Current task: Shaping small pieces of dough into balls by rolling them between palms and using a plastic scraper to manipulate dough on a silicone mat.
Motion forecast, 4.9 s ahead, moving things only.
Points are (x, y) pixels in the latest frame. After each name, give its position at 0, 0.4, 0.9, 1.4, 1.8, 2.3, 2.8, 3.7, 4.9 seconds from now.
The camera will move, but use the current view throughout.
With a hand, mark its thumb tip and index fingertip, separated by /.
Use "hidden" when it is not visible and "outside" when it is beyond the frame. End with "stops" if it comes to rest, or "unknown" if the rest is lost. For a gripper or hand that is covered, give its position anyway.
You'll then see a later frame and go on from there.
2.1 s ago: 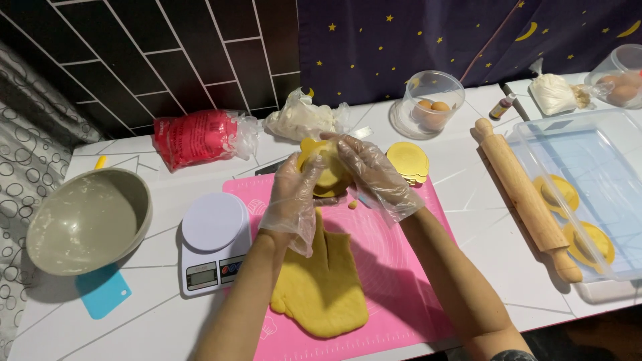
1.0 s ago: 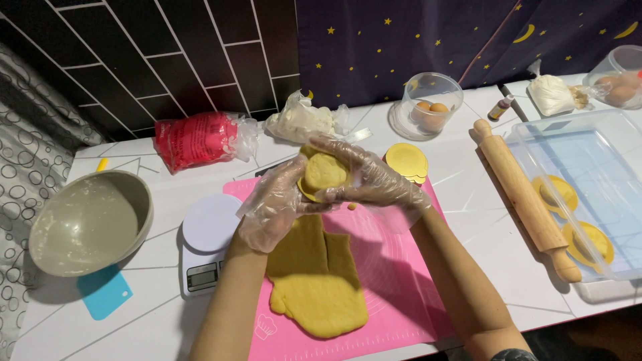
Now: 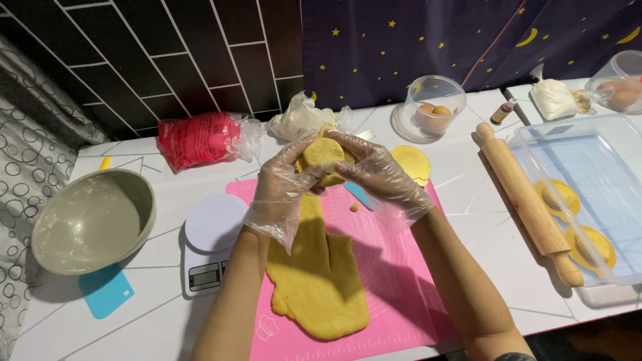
dough ball on round gold base: (324, 158) (322, 155) (325, 158) (324, 150) (329, 159) (334, 169) (338, 174) (332, 172) (324, 164)
left hand: (330, 167)/(314, 135) (332, 164)/(309, 129) (335, 172)/(315, 130) (324, 158)/(309, 127) (332, 171)/(318, 133) (342, 177)/(321, 135) (339, 167)/(332, 159) (340, 170)/(327, 156) (304, 149)/(313, 148)
right hand: (332, 165)/(325, 133) (330, 158)/(326, 134) (329, 168)/(326, 138) (336, 152)/(334, 131) (345, 141)/(334, 124) (333, 158)/(332, 156) (332, 161)/(336, 160) (325, 151)/(324, 152) (308, 168)/(318, 175)

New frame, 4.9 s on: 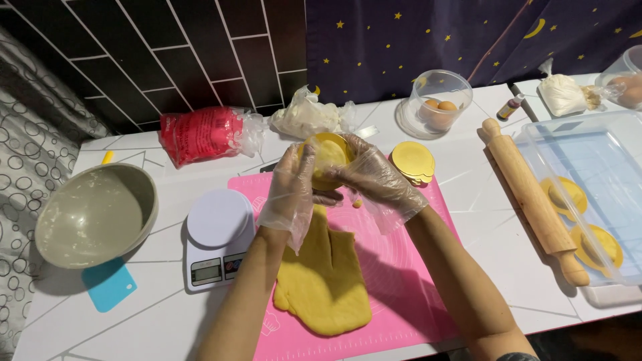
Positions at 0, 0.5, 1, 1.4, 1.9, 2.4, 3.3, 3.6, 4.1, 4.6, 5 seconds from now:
dough ball on round gold base: (327, 159) (329, 161) (330, 157) (318, 155) (328, 173) (334, 180) (324, 154) (324, 145) (327, 147) (332, 154) (327, 145)
left hand: (308, 144)/(316, 142) (341, 160)/(324, 143) (333, 157)/(324, 147) (322, 145)/(315, 137) (336, 159)/(330, 145) (348, 170)/(344, 152) (332, 153)/(314, 126) (336, 157)/(308, 118) (351, 166)/(314, 121) (348, 168)/(320, 123) (323, 150)/(308, 124)
right hand: (311, 163)/(321, 170) (319, 158)/(325, 149) (346, 129)/(336, 123) (362, 127)/(331, 128) (360, 130)/(319, 138) (366, 121)/(311, 142) (341, 149)/(330, 131) (343, 145)/(337, 121) (360, 141)/(338, 121) (369, 124)/(327, 129) (373, 124)/(333, 122)

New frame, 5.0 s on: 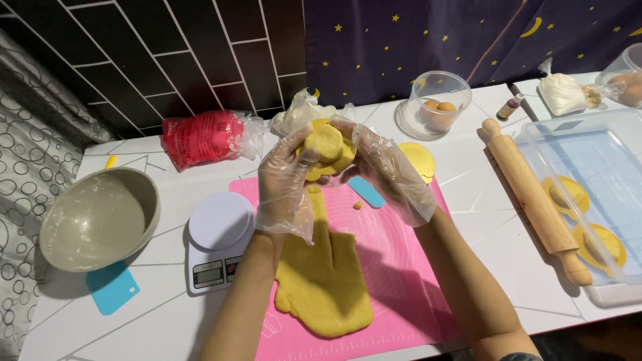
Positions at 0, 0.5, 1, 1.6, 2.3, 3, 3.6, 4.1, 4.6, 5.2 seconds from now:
dough ball on round gold base: (326, 147) (328, 148) (329, 156) (327, 164) (315, 141) (317, 145) (344, 154) (431, 167) (530, 166) (635, 197)
left hand: (322, 152)/(307, 127) (346, 166)/(311, 120) (317, 149)/(311, 126) (320, 157)/(309, 140) (316, 158)/(309, 147) (304, 148)/(307, 148) (303, 158)/(308, 156) (319, 203)/(321, 193) (329, 216)/(322, 187) (331, 216)/(324, 186)
right hand: (371, 126)/(332, 125) (363, 144)/(341, 117) (357, 131)/(332, 121) (336, 135)/(339, 133) (338, 144)/(333, 163) (347, 151)/(340, 160) (370, 145)/(365, 159) (453, 168)/(448, 174) (554, 185)/(548, 180) outside

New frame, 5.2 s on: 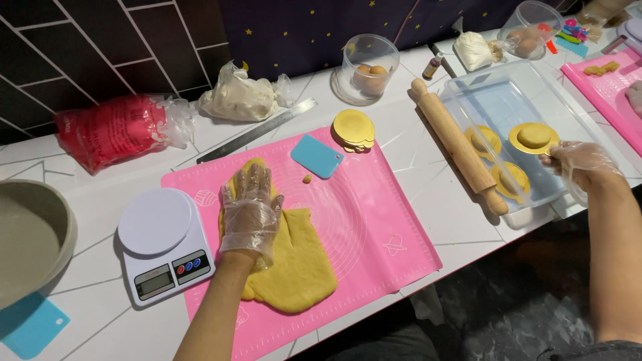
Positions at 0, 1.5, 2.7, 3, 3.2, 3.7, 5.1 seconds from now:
dough ball on round gold base: (534, 137) (504, 156) stops
left hand: (280, 198)/(267, 168) (273, 196)/(261, 177) (259, 215)/(261, 204) (268, 207)/(266, 203) (265, 207)/(264, 205) (262, 210)/(264, 209) (243, 217)/(251, 195)
right hand: (551, 147)/(541, 151) (375, 166)/(366, 151) (306, 182)/(297, 171) (305, 194)/(293, 189) (309, 184)/(303, 182) (305, 201)/(300, 195) (278, 204)/(273, 212)

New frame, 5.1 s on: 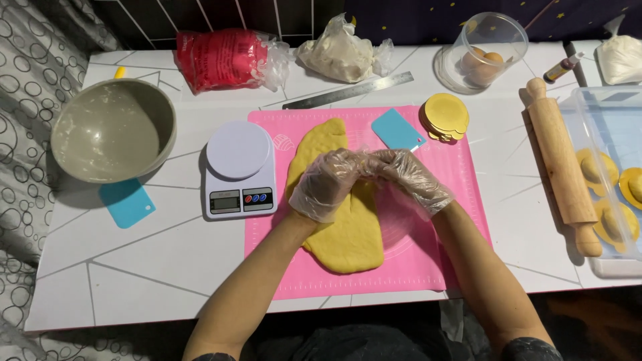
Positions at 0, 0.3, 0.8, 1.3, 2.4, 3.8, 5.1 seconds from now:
left hand: (319, 167)/(330, 150) (361, 185)/(362, 169) (264, 207)/(260, 190) (249, 226)/(256, 202) (368, 174)/(367, 166) (339, 144)/(332, 134) (240, 140)/(232, 144)
right hand: (364, 162)/(356, 169) (359, 167)/(361, 157) (378, 181)/(367, 174) (376, 180)/(365, 172) (380, 177)/(377, 171) (392, 148)/(414, 118) (401, 139)/(407, 127)

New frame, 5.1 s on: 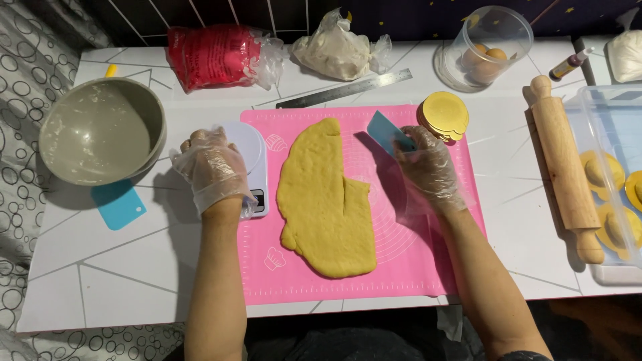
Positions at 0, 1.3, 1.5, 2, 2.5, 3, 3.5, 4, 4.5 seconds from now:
blue plastic scraper: (389, 135) (365, 183) (364, 186) (361, 183) (351, 186) (379, 190) (352, 188) (399, 157) (378, 144)
left hand: (227, 142)/(220, 145) (332, 174)/(341, 153) (332, 173)/(342, 153) (331, 173)/(342, 152) (330, 175)/(341, 155) (331, 177)/(340, 156) (329, 178)/(341, 155) (348, 188)/(352, 170) (358, 195)/(356, 187)
right hand: (393, 141)/(399, 129) (380, 185)/(372, 177) (378, 188)/(375, 183) (380, 189)/(383, 187) (358, 192)/(360, 186) (389, 194)/(386, 184) (373, 196)/(368, 189) (394, 175)/(402, 153) (366, 140)/(373, 134)

